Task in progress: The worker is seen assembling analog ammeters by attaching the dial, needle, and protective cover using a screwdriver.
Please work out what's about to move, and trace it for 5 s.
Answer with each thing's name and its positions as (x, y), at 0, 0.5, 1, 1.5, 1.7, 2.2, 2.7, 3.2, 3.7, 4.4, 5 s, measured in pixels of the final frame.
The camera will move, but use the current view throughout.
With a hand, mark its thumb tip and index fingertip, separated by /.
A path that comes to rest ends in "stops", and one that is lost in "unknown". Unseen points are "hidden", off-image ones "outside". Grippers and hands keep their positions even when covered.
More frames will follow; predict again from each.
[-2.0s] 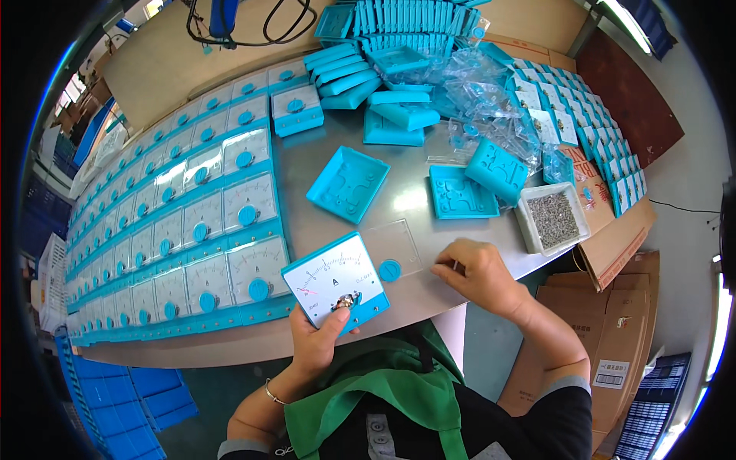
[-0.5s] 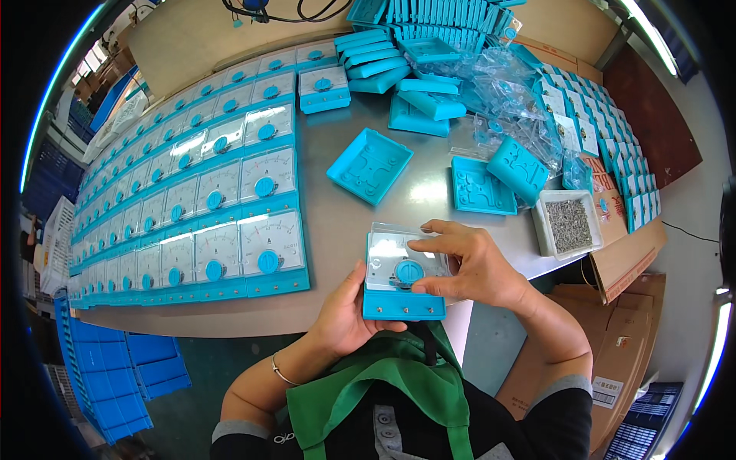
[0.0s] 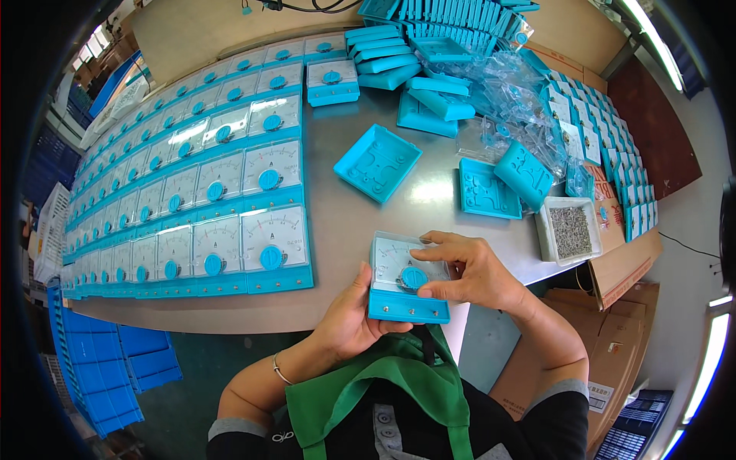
ammeter body with white dial: (408, 279) (402, 281) (426, 299) (424, 299) (420, 297) (416, 293) (403, 269) (375, 288) (364, 286) (363, 273) (393, 265)
clear cover with teal knob: (411, 264) (403, 273) (425, 289) (424, 288) (420, 286) (416, 283) (389, 282) (357, 294) (337, 285) (349, 278) (378, 273)
teal plastic back case: (377, 163) (377, 163) (377, 163) (377, 163) (377, 163) (377, 163) (377, 163) (385, 168) (416, 239) (395, 279) (407, 261)
small black screwdriver: hidden (478, 259) hidden hidden hidden hidden hidden (467, 238) hidden hidden hidden
left hand: (357, 263)/(404, 269) (390, 309)/(398, 283) (402, 321)/(412, 300) (401, 320)/(409, 298) (397, 319)/(406, 297) (393, 318)/(404, 296) (418, 311)/(355, 221) (383, 329)/(356, 245) (358, 338)/(345, 242) (373, 318)/(357, 237) (416, 314)/(391, 241)
right hand: (425, 300)/(419, 257) (447, 283)/(443, 253) (421, 316)/(416, 305) (418, 326)/(419, 314) (415, 325)/(417, 313) (416, 318)/(417, 306) (419, 304)/(435, 292) (388, 212)/(391, 201) (451, 265)/(458, 239) (404, 340)/(413, 260) (402, 328)/(418, 245)

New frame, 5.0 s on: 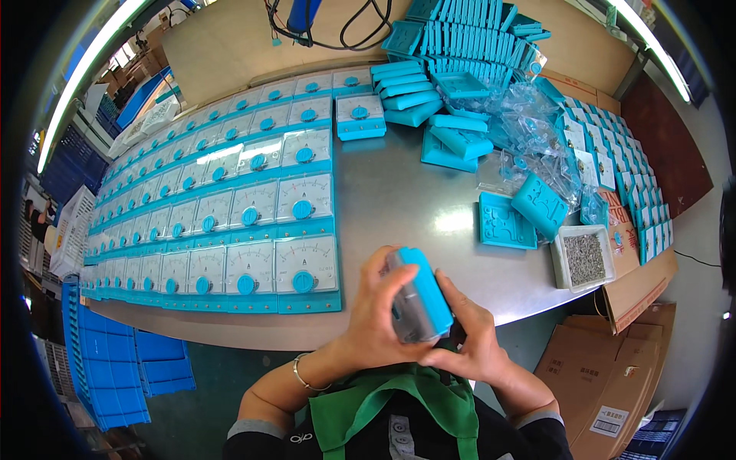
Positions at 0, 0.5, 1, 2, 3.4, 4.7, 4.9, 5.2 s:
ammeter body with white dial: (419, 294) (463, 257) (366, 150) stops
clear cover with teal knob: (405, 301) (461, 246) (364, 142) stops
teal plastic back case: (430, 291) (474, 272) (375, 171) stops
small black screwdriver: hidden (505, 308) (508, 300) (514, 279) (547, 253) hidden hidden hidden
ammeter body with white dial: (585, 168) (585, 168) (585, 168) (423, 279) (417, 297) (417, 302) (438, 353) (413, 333)
clear cover with teal knob: hidden (508, 175) (508, 175) (508, 175) (508, 175) (452, 267) stops
left hand: (436, 339)/(416, 273) (414, 279)/(451, 242) (359, 185)/(368, 143) (442, 282)/(449, 270) (412, 313)/(419, 298) (416, 321)/(421, 301) (440, 361)/(447, 344) (416, 359)/(424, 332)
right hand: (423, 351)/(441, 276) (508, 242)/(480, 260) (599, 185)/(601, 191) (550, 205)/(533, 195) (559, 189)/(548, 187) (462, 265)/(452, 226) (441, 320)/(435, 299) (464, 289)/(466, 275)

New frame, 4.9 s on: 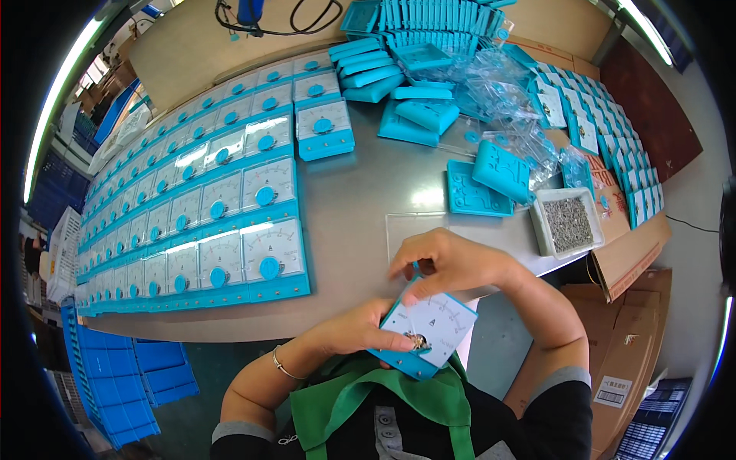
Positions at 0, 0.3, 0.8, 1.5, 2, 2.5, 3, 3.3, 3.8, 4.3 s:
small black screwdriver: hidden hidden hidden hidden hidden hidden (474, 276) (453, 326) hidden hidden
ammeter body with white dial: (423, 331) (394, 312) (351, 276) (356, 278) (413, 283) (410, 287) (399, 279) (405, 284) (423, 294) (423, 293)
clear cover with teal knob: (416, 243) (417, 242) (418, 241) (429, 244) (416, 263) (408, 272) (390, 267) (398, 273) (426, 286) (419, 284)
left hand: (414, 339)/(423, 320) (388, 338)/(397, 309) (342, 295)/(343, 269) (343, 301)/(346, 273) (370, 265)/(411, 270) (360, 271)/(403, 273) (382, 304)/(389, 276) (383, 304)/(396, 279) (401, 315)/(417, 291) (397, 316)/(413, 293)
right hand: (411, 295)/(403, 274) (436, 262)/(437, 247) (426, 274)/(429, 235) (433, 276)/(436, 235) (429, 301)/(422, 253) (422, 313)/(415, 266) (428, 303)/(431, 258) (440, 283)/(426, 289) (424, 301)/(419, 296) (418, 319)/(414, 312)

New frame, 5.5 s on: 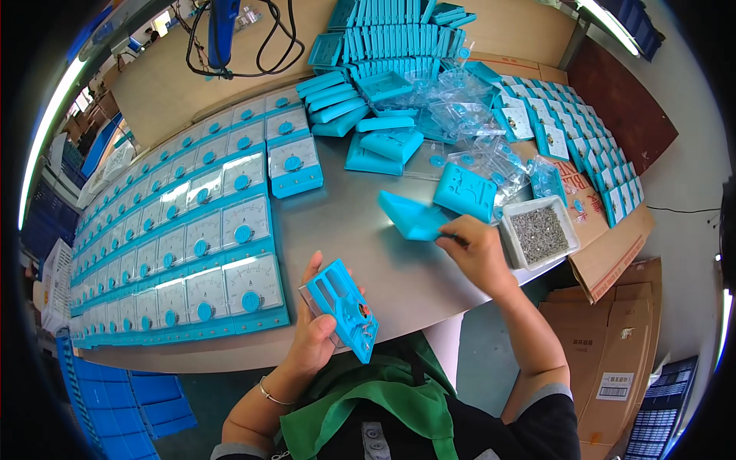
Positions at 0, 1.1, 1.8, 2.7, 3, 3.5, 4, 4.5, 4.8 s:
small black screwdriver: (454, 239) hidden hidden hidden hidden hidden (405, 275) (405, 295) (419, 284)
ammeter body with white dial: (343, 310) (340, 307) (342, 303) (305, 213) (298, 217) stops
clear cover with teal knob: (322, 310) (320, 309) (329, 309) (303, 203) (296, 207) stops
teal plastic back case: (414, 216) (371, 296) (355, 294) (317, 239) (307, 244) (301, 241) stops
ammeter body with white dial: (517, 123) (517, 123) (517, 123) (517, 123) (511, 113) (447, 137) (368, 282) (385, 299) (394, 301)
left hand: (333, 319)/(317, 257) (349, 336)/(316, 256) (367, 337)/(330, 258) (304, 254)/(309, 207) (297, 261)/(301, 214) (358, 271)/(367, 235) (365, 295)/(370, 279) (385, 315)/(388, 301) (392, 322)/(393, 310)
right hand: (445, 238)/(445, 233) (393, 342)/(394, 273) (369, 344)/(372, 278) (526, 153)/(528, 149) (501, 138)/(515, 128) (487, 178)/(484, 171) (446, 201)/(428, 187) (438, 241)/(412, 245) (434, 212)/(418, 212)

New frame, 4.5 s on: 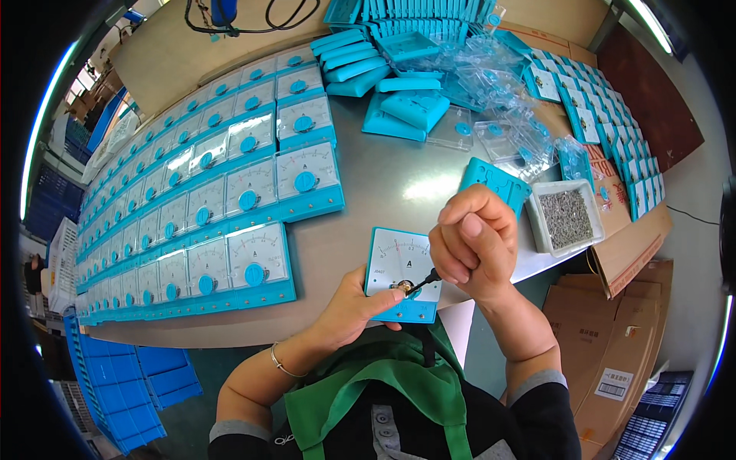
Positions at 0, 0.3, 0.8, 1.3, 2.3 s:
small black screwdriver: (431, 277) (444, 262) (467, 269) (486, 274) hidden
ammeter body with white dial: (404, 275) (412, 277) (393, 274) (343, 253) (306, 252)
clear cover with teal knob: (452, 128) (452, 128) (450, 128) (414, 240) (414, 241)
left hand: (402, 292)/(405, 276) (409, 300)/(410, 286) (389, 301)/(390, 279) (355, 285)/(355, 261) (309, 280)/(306, 255)
right hand: (474, 217)/(444, 219) (465, 181)/(448, 180) (461, 142)/(460, 136) (441, 238)/(446, 244) (433, 275)/(429, 226)

